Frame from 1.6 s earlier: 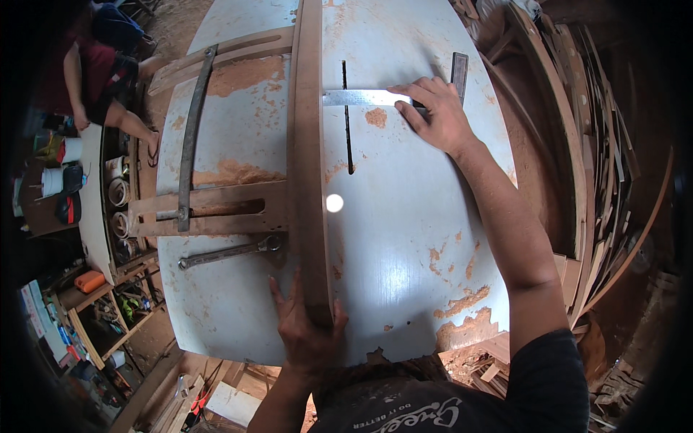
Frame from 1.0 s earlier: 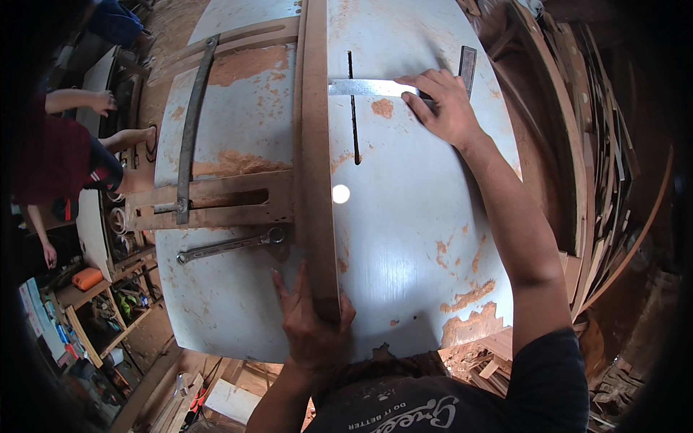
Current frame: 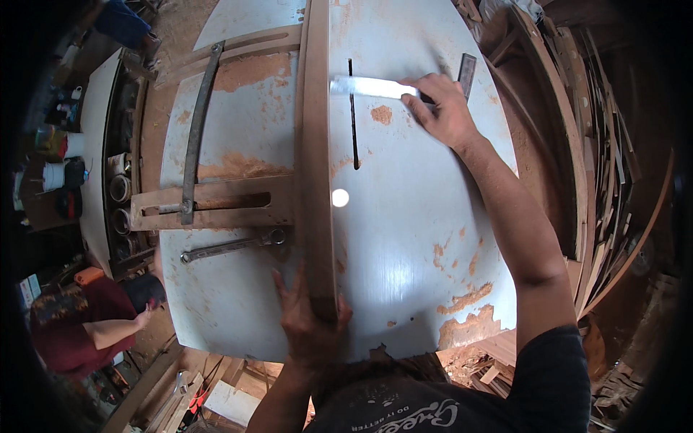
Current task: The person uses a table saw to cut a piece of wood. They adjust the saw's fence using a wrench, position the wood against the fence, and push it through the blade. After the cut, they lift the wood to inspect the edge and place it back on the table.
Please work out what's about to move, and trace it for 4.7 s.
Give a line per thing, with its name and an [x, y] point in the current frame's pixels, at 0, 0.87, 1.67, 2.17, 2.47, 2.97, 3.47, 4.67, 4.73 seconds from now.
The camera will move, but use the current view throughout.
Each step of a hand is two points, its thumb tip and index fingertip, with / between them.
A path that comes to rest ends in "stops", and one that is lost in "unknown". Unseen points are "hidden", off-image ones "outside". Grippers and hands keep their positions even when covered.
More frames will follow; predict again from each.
steel try square with dark handle: [393, 89] [391, 87] [391, 88] [394, 104] [393, 103] [393, 104] [393, 104] [391, 87] [391, 88]
right hand: [410, 98]/[403, 84] [407, 94]/[400, 82] [408, 94]/[400, 82] [412, 111]/[405, 98] [411, 111]/[404, 98] [412, 112]/[404, 99] [411, 111]/[403, 98] [407, 94]/[401, 84] [407, 95]/[401, 84]

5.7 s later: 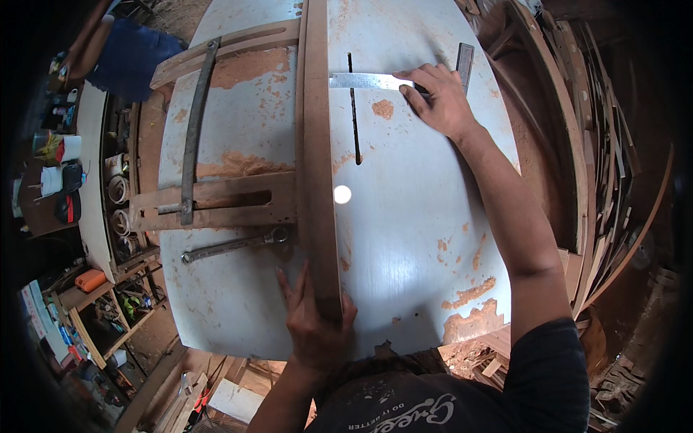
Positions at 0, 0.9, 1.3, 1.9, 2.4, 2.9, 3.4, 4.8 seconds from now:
steel try square with dark handle: [391, 82] [395, 97] [394, 97] [393, 98] [395, 90] [393, 80] [392, 80] [395, 99]
right hand: [408, 90]/[399, 77] [412, 105]/[404, 92] [412, 102]/[404, 89] [411, 105]/[404, 94] [413, 98]/[405, 88] [408, 86]/[402, 76] [408, 86]/[400, 76] [412, 105]/[404, 93]

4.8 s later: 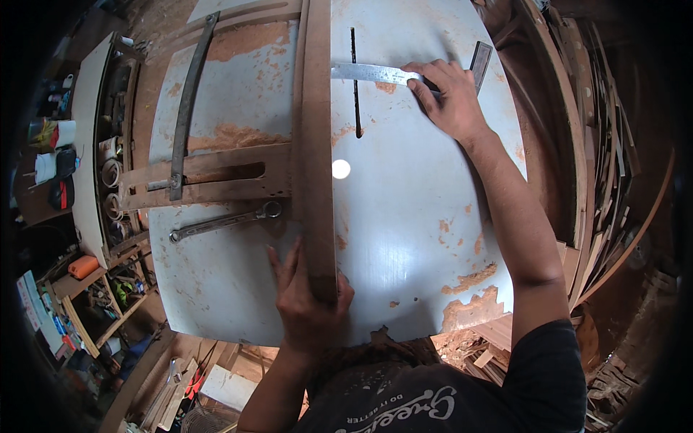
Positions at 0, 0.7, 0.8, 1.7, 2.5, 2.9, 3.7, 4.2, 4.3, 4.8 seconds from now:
steel try square with dark handle: [397, 76] [397, 74] [397, 74] [396, 74] [395, 56] [394, 58] [443, 117] [433, 194] stops
steel ring wrench: [223, 222] [223, 222] [223, 222] [223, 222] [223, 222] [223, 222] [223, 222] [215, 207] [214, 206] [200, 196]
wooden saw fence with slotted arms: [313, 110] [310, 109] [309, 110] [314, 108] [312, 93] [314, 101] [107, 230] stops
left hand: [336, 280]/[303, 242] [336, 281]/[306, 242] [337, 281]/[306, 243] [336, 279]/[304, 241] [336, 284]/[308, 246] [337, 280]/[312, 244] [350, 253]/[318, 219] [365, 243]/[333, 207] [363, 244]/[329, 209] [378, 252]/[323, 209]
right hand: [415, 83]/[407, 70] [414, 81]/[406, 69] [413, 81]/[407, 69] [412, 80]/[404, 66] [411, 64]/[404, 53] [409, 66]/[401, 54] [444, 123]/[458, 119] [233, 216]/[227, 202] [231, 214]/[220, 201] [210, 205]/[208, 195]

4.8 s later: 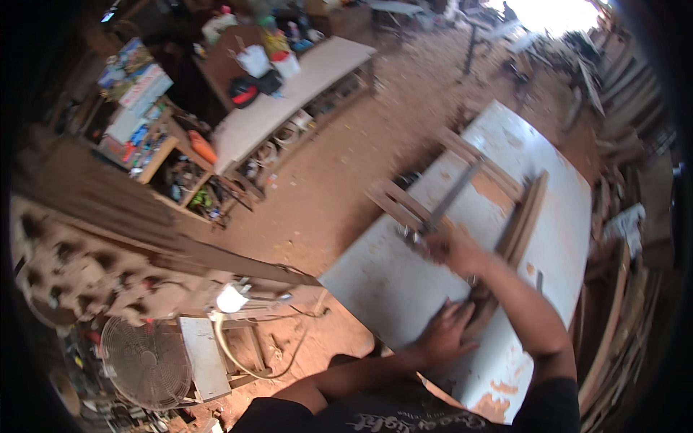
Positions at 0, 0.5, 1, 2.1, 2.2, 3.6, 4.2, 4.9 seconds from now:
steel ring wrench: [424, 242] [453, 217] [453, 223] [448, 257] [451, 259] [432, 190] [458, 229] [455, 225]
left hand: [476, 342]/[469, 303] [480, 347]/[470, 305] [481, 347]/[471, 305] [421, 252]/[428, 225] [419, 251]/[430, 224] [436, 256]/[430, 229] [430, 259]/[421, 228] [422, 256]/[415, 227]
right hand: [428, 253]/[424, 246] [445, 217]/[449, 225] [442, 220]/[451, 231] [450, 270]/[440, 254] [461, 279]/[445, 265] [439, 207]/[428, 192] [445, 229]/[460, 230] [446, 222]/[459, 238]

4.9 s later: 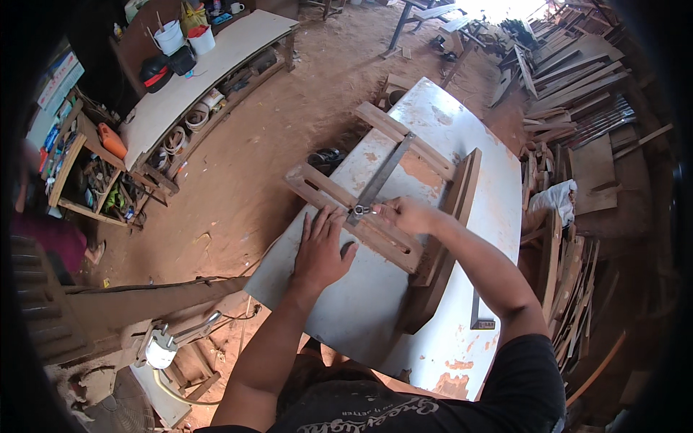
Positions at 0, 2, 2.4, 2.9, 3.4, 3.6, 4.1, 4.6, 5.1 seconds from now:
steel ring wrench: [387, 210] [433, 153] [411, 157] [414, 120] [444, 163] [456, 169] [432, 139] [431, 138] [435, 155]
left hand: [353, 246]/[343, 215] [360, 258]/[356, 230] stops
right hand: [377, 208]/[392, 222] [426, 153]/[423, 156] [412, 159]/[404, 155] [411, 121]/[411, 121] [444, 161]/[440, 160] [457, 170]/[451, 167] [425, 136]/[426, 146] [419, 136]/[426, 147] [434, 159]/[437, 149]

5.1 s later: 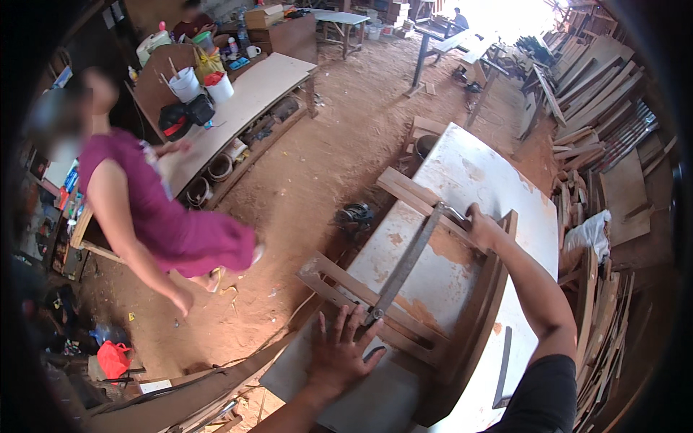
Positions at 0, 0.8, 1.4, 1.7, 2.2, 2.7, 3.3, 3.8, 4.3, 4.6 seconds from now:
steel ring wrench: [466, 221] [426, 207] [442, 175] [458, 187] [460, 186] [467, 200] [423, 286] [411, 297] [410, 289] [409, 301]
left hand: [382, 351]/[378, 323] [385, 351]/[379, 322] [382, 354]/[380, 323] [381, 351]/[379, 322] [384, 354]/[380, 323] [383, 352]/[380, 322] [382, 348]/[378, 319] [381, 343]/[376, 314] [382, 342]/[378, 311] [378, 336]/[371, 305]
right hand: [465, 226]/[469, 213] [416, 216]/[406, 208] [437, 161]/[436, 166] [459, 172]/[458, 173] [455, 200]/[460, 187] [456, 207]/[468, 199] [416, 291]/[424, 288] [403, 303]/[418, 300] [399, 298]/[419, 290] [394, 304]/[412, 307]

